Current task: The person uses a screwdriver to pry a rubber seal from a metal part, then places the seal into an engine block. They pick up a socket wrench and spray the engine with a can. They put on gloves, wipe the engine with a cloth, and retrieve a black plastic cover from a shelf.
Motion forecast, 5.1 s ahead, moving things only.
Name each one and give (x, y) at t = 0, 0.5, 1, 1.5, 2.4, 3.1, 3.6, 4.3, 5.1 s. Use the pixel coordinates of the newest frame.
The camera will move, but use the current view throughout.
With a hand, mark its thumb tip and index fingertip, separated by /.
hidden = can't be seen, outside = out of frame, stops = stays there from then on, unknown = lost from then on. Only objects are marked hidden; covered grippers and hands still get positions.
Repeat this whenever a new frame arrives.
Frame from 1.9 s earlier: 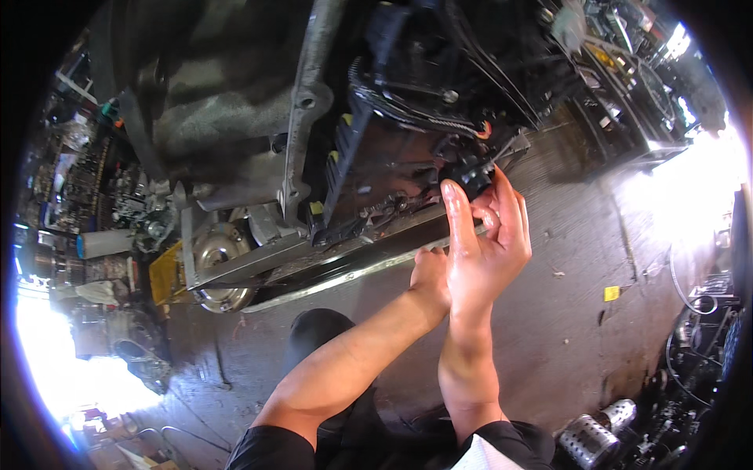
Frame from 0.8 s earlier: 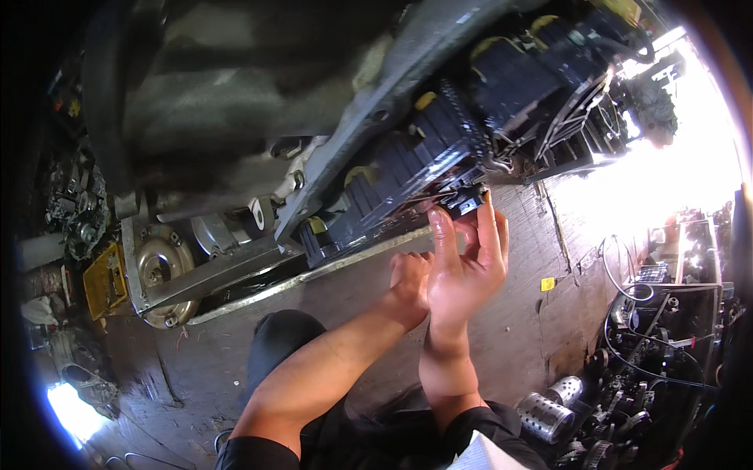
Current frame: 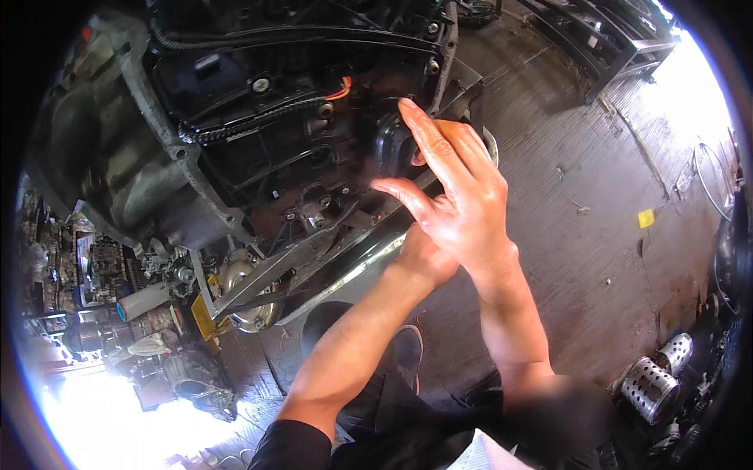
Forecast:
black oval rubber seal: (394, 143) (390, 144) (457, 163) (409, 142) (400, 142) (397, 141) (412, 143) (432, 144) (390, 138)
left hand: (474, 231)/(475, 213) (474, 227)/(477, 209) (472, 239)/(478, 224) (473, 232)/(478, 214) (468, 236)/(474, 218) (471, 235)/(478, 218) (492, 229)/(496, 212) (500, 241)/(505, 225) (484, 240)/(485, 220)
right hand: (387, 192)/(409, 111) (379, 183)/(404, 107) (420, 193)/(473, 122) (382, 154)/(435, 161) (384, 167)/(430, 117) (384, 177)/(413, 110) (395, 180)/(430, 111) (406, 175)/(450, 102) (377, 174)/(407, 102)

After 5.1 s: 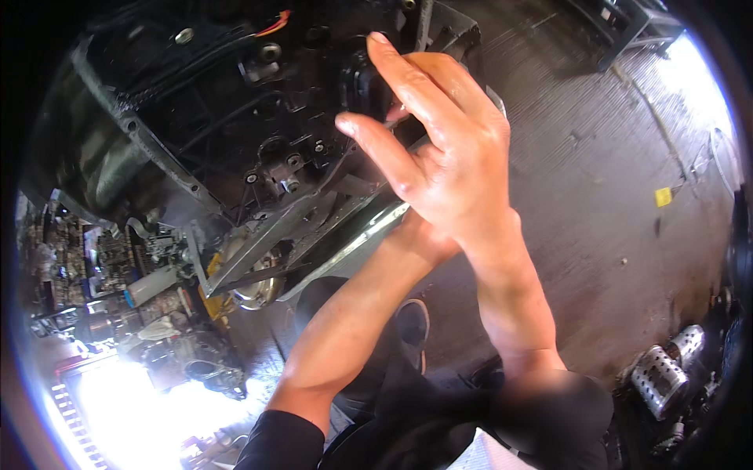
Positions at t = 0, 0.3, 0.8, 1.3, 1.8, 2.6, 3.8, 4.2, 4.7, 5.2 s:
left hand: (490, 207)/(490, 184) (473, 234)/(473, 196) (466, 237)/(461, 208) (473, 224)/(466, 216) (467, 241)/(468, 206) (478, 223)/(477, 206) (458, 238)/(455, 204) (465, 239)/(459, 205) (452, 223)/(463, 203) (464, 242)/(462, 214)
right hand: (355, 127)/(379, 41) (343, 116)/(369, 44) (337, 130)/(374, 41) (349, 138)/(370, 47) (344, 137)/(371, 45) (359, 131)/(371, 46) (351, 136)/(385, 59) (356, 126)/(383, 53) (357, 132)/(367, 54) (475, 104)/(490, 63)

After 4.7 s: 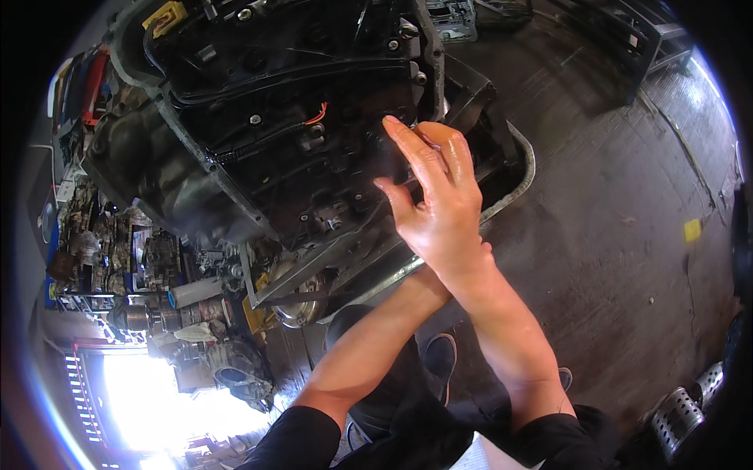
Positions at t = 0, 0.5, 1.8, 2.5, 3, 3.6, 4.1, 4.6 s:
left hand: (477, 263)/(489, 245) (489, 281)/(490, 255) (504, 329)/(517, 310) (385, 313)/(375, 298) unknown
right hand: (390, 183)/(391, 124) (484, 161)/(496, 122) unknown

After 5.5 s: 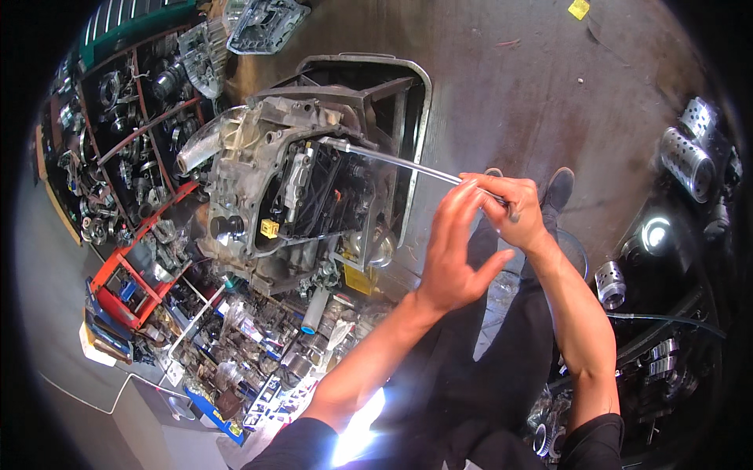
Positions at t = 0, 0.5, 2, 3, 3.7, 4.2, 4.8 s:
T-handle socket wrench: (418, 168) (427, 171) outside hidden hidden hidden hidden
orange air blow gun: hidden hidden hidden hidden (613, 262) (427, 175) (421, 206)
left hand: (503, 244)/(477, 193) (514, 170)/(502, 178) (472, 191)/(464, 188) (627, 101)/(610, 87) (452, 339)/(445, 332) (389, 364)/(387, 355) (385, 356)/(383, 346)
right hand: (477, 193)/(474, 182) (482, 182)/(477, 186) outside unknown

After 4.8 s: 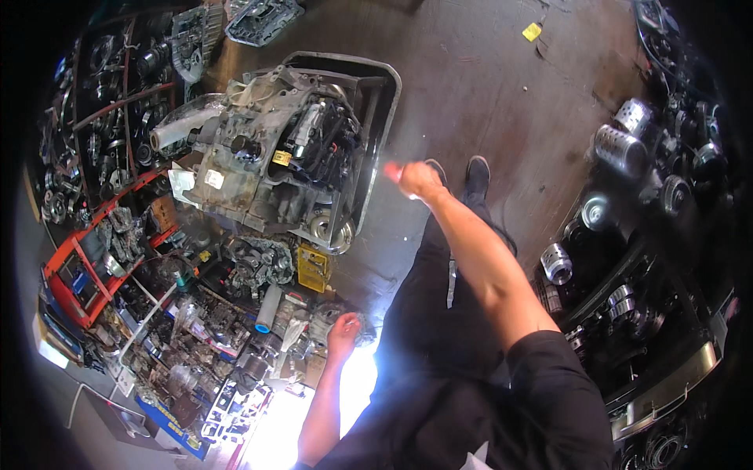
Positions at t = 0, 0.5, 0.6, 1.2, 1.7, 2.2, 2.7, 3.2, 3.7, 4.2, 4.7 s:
orange air blow gun: (394, 173) (375, 186) (380, 178) (383, 192) (393, 162) (401, 141) (385, 154) (391, 147) (398, 158) (419, 143) (372, 158)
left hand: (357, 324)/(354, 315) (362, 333)/(357, 324) (363, 334)/(359, 325) (372, 331)/(367, 321) (372, 330)/(366, 321) (375, 329)/(370, 320) (377, 335)/(371, 327) (383, 336)/(376, 327) (385, 334)/(377, 325) (387, 332)/(382, 323) (381, 328)/(374, 320)
right hand: (398, 176)/(407, 181) (385, 181)/(388, 183) (379, 180)/(386, 183) (379, 183)/(392, 196) (391, 149)/(406, 160) (406, 143)/(411, 143) (395, 159)/(397, 159) (401, 153)/(403, 152) (409, 167)/(411, 162) (424, 160)/(423, 154) (375, 163)/(381, 163)

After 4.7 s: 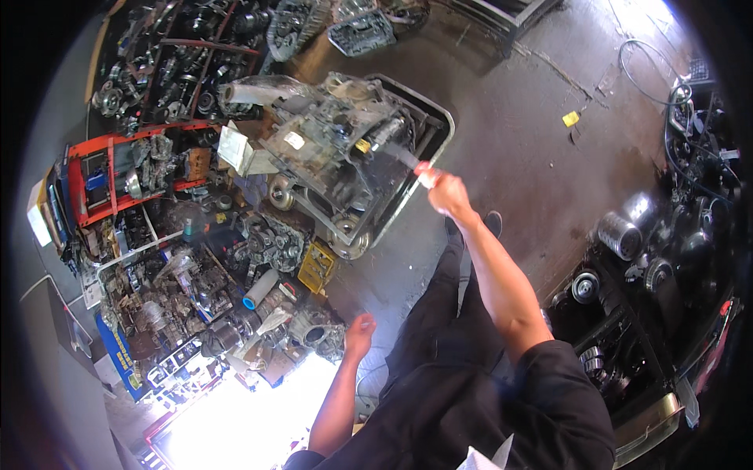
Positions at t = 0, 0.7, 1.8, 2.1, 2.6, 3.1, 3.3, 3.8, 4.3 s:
orange air blow gun: (425, 173) (563, 209) (676, 331) (681, 332) hidden hidden hidden hidden hidden
left hand: (374, 323)/(370, 316) (385, 271)/(384, 266) (495, 100)/(496, 99) (529, 69)/(522, 69) (511, 126)/(504, 132) (554, 206)/(551, 209) (588, 270)/(588, 272) (537, 303)/(537, 303) (523, 311)/(522, 308)
right hand: (425, 178)/(427, 181) (564, 223)/(563, 205) (663, 311)/(666, 327) (621, 265)/(617, 267) (694, 108)/(691, 108) (638, 91)/(637, 94) (599, 62)/(599, 63) (549, 111)/(554, 114) (413, 161)/(416, 165)

